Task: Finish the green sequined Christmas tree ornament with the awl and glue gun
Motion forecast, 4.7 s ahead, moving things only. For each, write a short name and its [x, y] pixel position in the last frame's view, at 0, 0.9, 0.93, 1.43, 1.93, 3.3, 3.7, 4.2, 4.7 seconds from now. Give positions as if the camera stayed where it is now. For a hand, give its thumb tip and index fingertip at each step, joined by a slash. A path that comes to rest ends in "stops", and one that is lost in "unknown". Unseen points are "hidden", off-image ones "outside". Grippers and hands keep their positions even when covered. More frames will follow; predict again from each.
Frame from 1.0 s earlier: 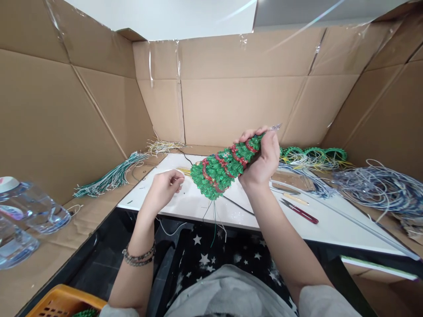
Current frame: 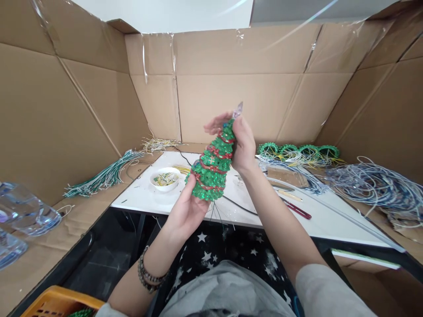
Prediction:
green Christmas tree ornament: [215, 163] [157, 145] [157, 145] [167, 149] [173, 149] [205, 163] stops
yellow and white light wire: hidden hidden hidden hidden [199, 176] [313, 188] [301, 205] [278, 209] [276, 212]
left hand: [194, 170]/[202, 166] [132, 153]/[150, 151] [132, 153]/[150, 151] [142, 153]/[158, 151] [150, 156]/[162, 151] [184, 169]/[191, 161] [184, 169]/[194, 167] stops
right hand: [244, 109]/[216, 119] [203, 177]/[206, 172] [203, 177]/[206, 172] [204, 177]/[207, 172] [204, 169]/[204, 170] unknown

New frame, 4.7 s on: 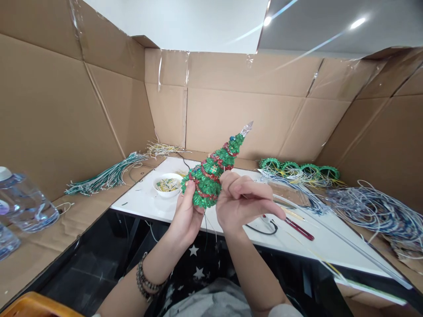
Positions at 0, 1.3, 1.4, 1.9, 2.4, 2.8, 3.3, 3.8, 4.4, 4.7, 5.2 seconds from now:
green Christmas tree ornament: [214, 173] [216, 175] [216, 176] [215, 175] [219, 177] [220, 179] [221, 180] [222, 180] stops
yellow and white light wire: [291, 228] [280, 223] [274, 220] [255, 215] [259, 207] [253, 193] [238, 185] stops
left hand: [192, 177]/[203, 177] [196, 182]/[201, 173] [196, 182]/[201, 172] [194, 180]/[202, 175] [198, 179]/[205, 176] [200, 180]/[206, 174] [201, 182]/[207, 175] [202, 182]/[208, 176] [206, 182]/[212, 181] [206, 183]/[212, 180] [206, 183]/[212, 184]
right hand: [294, 212]/[236, 202] [262, 182]/[245, 143] [246, 178]/[249, 140] [237, 196]/[233, 192] [244, 195]/[241, 192] [244, 192]/[246, 188] [242, 191]/[244, 188] [239, 188]/[238, 178] [238, 181]/[236, 185] [241, 180]/[238, 183] [238, 181]/[239, 184]

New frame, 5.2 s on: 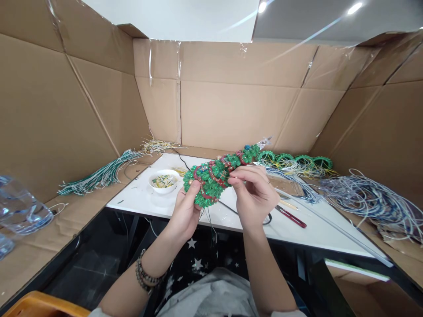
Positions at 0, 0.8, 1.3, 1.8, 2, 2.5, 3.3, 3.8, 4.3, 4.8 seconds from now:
green Christmas tree ornament: [217, 175] [217, 175] [218, 176] [218, 176] [218, 176] [218, 177] [217, 172] [229, 183] stops
yellow and white light wire: [228, 177] [230, 175] [232, 174] [232, 174] [238, 173] [234, 173] hidden hidden hidden hidden
left hand: [199, 177]/[206, 178] [199, 177]/[206, 178] [200, 178]/[207, 177] [202, 178]/[207, 177] [201, 177]/[206, 176] [202, 178]/[208, 177] [195, 172]/[203, 169] [207, 178]/[215, 177] [197, 180]/[226, 176] [200, 181]/[226, 177]
right hand: [230, 174]/[231, 177] [236, 174]/[235, 172] [234, 177]/[237, 171] [235, 174]/[237, 171] [235, 175]/[239, 167] [236, 176]/[237, 171] [240, 179]/[256, 158] [245, 185]/[243, 171] [257, 185]/[248, 171] [254, 184]/[246, 170]

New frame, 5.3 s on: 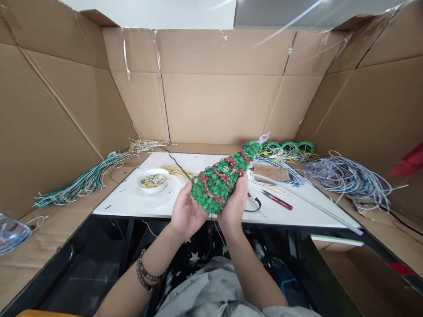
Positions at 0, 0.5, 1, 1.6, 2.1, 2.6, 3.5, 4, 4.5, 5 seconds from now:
green Christmas tree ornament: [221, 180] [221, 180] [227, 178] [232, 178] [236, 178] [230, 180] [217, 184] [210, 185] [200, 182] [201, 184]
yellow and white light wire: hidden hidden hidden [206, 215] [210, 212] [197, 228] [204, 233] [208, 235] [203, 232] [201, 232]
left hand: [194, 178]/[212, 172] [195, 177]/[213, 177] [202, 191]/[203, 198] [216, 201]/[216, 211] [218, 206]/[213, 222] [220, 194]/[203, 207] unknown
right hand: [243, 176]/[238, 165] [242, 178]/[237, 165] [248, 173]/[235, 165] [253, 173]/[237, 167] [259, 172]/[245, 165] [252, 175]/[242, 164] [238, 176]/[228, 165] [228, 171]/[231, 153] [219, 167]/[209, 165] [221, 167]/[213, 172]

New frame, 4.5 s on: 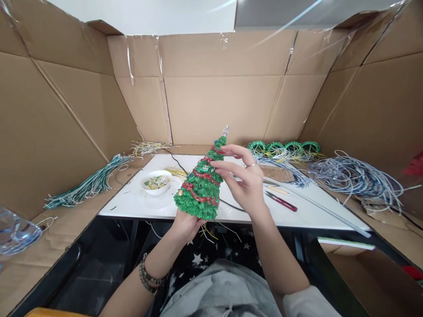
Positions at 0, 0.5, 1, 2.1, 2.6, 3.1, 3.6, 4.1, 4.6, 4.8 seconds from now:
green Christmas tree ornament: [202, 183] [203, 184] [201, 183] [199, 183] [200, 183] [200, 183] [198, 183] [189, 175] stops
white hot glue gun: hidden hidden hidden hidden hidden hidden [246, 177] [267, 164] [240, 198] [239, 198]
left hand: [209, 190]/[209, 187] [212, 192]/[214, 193] [209, 190]/[207, 188] [210, 192]/[204, 177] unknown
right hand: [220, 168]/[210, 166] [223, 168]/[215, 173] [218, 170]/[210, 169] [217, 172]/[210, 168] [219, 172]/[215, 169] [220, 173]/[214, 167] [243, 188]/[255, 182] [251, 171]/[247, 170] [238, 196]/[227, 192] [237, 196]/[227, 195]

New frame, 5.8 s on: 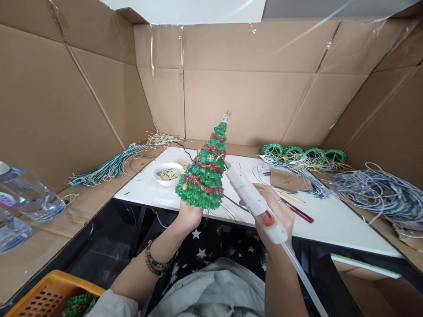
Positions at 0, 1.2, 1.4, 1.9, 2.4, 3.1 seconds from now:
green Christmas tree ornament: [206, 172] [205, 171] [205, 171] [208, 173] [211, 175] [216, 178]
white hot glue gun: [255, 201] [252, 202] [261, 202] [281, 182] [264, 181] [264, 182]
left hand: [211, 189]/[200, 177] [206, 186]/[198, 172] [207, 185]/[200, 170] [209, 184]/[203, 173] [210, 183]/[208, 173] [206, 181]/[212, 177]
right hand: [253, 199]/[243, 200] [254, 200]/[242, 199] [252, 199]/[245, 194] [263, 184]/[263, 188] [257, 186]/[261, 186] [256, 190]/[266, 184]

